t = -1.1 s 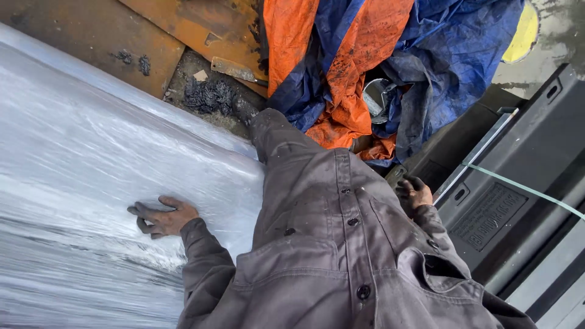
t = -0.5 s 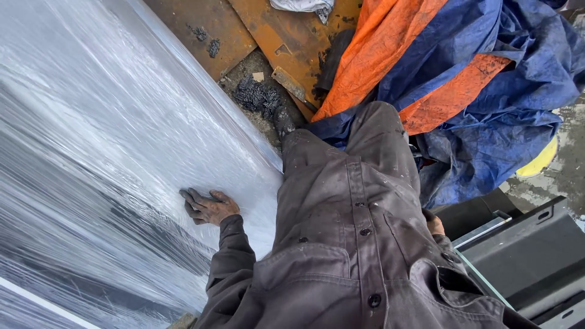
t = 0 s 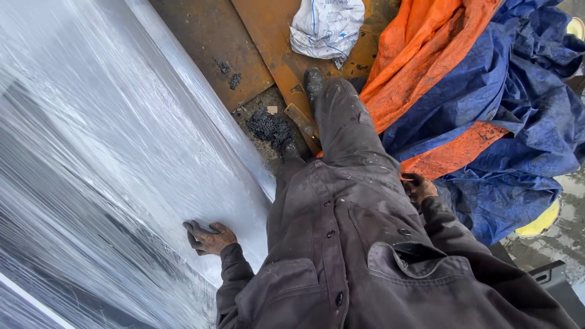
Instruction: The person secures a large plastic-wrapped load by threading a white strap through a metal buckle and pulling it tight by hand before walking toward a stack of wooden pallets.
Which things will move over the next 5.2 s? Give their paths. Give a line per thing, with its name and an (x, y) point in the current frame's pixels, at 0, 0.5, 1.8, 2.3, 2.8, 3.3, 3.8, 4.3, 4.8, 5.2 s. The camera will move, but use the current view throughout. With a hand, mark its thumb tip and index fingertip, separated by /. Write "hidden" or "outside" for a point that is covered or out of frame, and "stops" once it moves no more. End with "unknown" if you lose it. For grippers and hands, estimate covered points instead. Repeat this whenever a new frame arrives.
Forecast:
left hand: (211, 222)/(188, 221) (213, 171)/(197, 180) outside outside outside outside outside outside outside outside
right hand: (403, 181)/(402, 177) (421, 72)/(417, 67) unknown

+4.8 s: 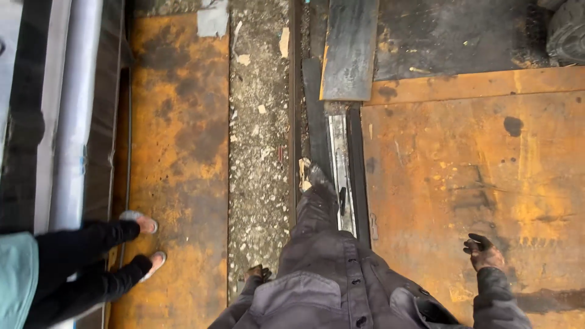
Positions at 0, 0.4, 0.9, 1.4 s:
left hand: (260, 259)/(265, 258) (245, 107)/(245, 105) (277, 87)/(277, 93) (273, 17)/(272, 24)
right hand: (469, 243)/(466, 237) (428, 187)/(424, 185) outside outside

